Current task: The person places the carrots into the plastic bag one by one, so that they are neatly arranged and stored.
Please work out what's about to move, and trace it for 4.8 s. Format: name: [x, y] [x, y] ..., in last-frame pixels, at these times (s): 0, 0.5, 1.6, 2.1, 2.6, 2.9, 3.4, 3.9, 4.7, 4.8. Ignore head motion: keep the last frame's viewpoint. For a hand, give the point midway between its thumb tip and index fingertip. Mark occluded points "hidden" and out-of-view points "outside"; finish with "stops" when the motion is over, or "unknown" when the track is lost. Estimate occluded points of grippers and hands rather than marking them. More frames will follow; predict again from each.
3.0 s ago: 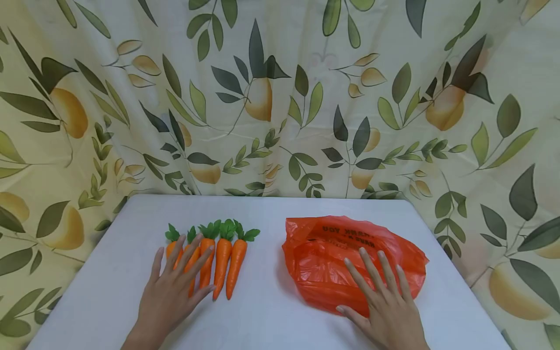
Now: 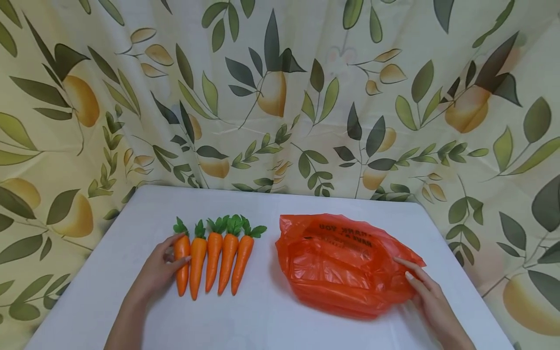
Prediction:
orange toy carrot: [182, 261] [180, 261] [184, 256] [200, 253] [224, 245] [244, 246] [266, 250] [286, 250] [329, 257] [333, 259]
left hand: [198, 246] [198, 246] [198, 237] [214, 232] [236, 225] [254, 226] [277, 228] [298, 228] [342, 238] [347, 240]

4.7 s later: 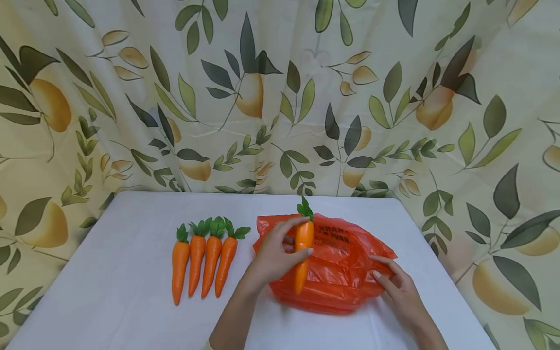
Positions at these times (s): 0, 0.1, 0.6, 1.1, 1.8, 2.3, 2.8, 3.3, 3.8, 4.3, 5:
orange toy carrot: [303, 250] [308, 252] [328, 259] [335, 264] [345, 257] [345, 252] [344, 263] stops
left hand: [321, 234] [326, 236] [347, 245] [354, 251] [362, 242] [360, 238] [361, 252] [360, 255] [359, 258] [354, 249] [330, 239]

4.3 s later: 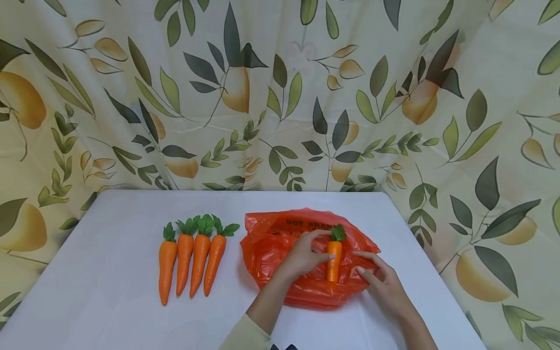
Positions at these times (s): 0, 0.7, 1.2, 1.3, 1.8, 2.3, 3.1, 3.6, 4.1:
left hand: [342, 243] [318, 235] [306, 229] [301, 228] [271, 224] [246, 228] [184, 241] [173, 243] [175, 248]

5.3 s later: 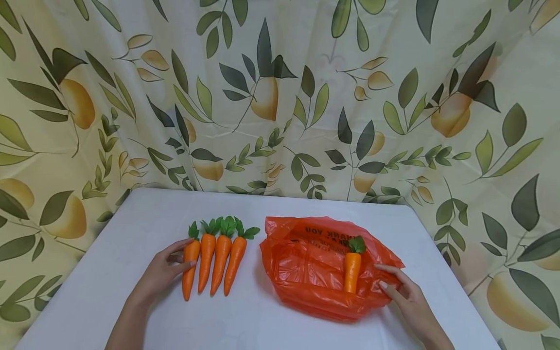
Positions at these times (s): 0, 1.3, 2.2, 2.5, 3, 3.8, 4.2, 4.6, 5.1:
orange toy carrot: [190, 265] [189, 263] [196, 248] [202, 244] [214, 240] [241, 236] [254, 238] [268, 237] [285, 239]
left hand: [206, 252] [206, 252] [214, 235] [220, 231] [231, 228] [259, 225] [272, 227] [285, 227] [303, 230]

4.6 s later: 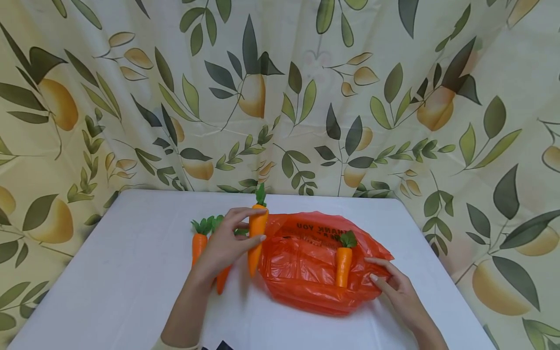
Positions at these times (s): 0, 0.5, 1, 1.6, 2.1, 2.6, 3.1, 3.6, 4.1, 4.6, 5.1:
orange toy carrot: [257, 234] [274, 235] [301, 248] [317, 257] [327, 254] [329, 249] [331, 262] [329, 263] stops
left hand: [275, 224] [293, 226] [321, 238] [336, 247] [345, 242] [346, 237] [351, 253] [347, 253] [346, 255] stops

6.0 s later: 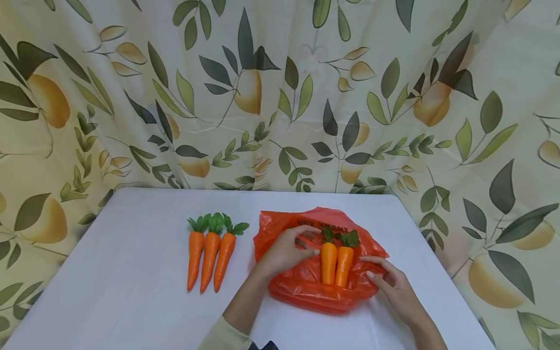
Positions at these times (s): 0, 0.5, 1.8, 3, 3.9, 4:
left hand: [329, 242] [319, 238] [223, 241] [199, 243] [210, 245] [210, 245]

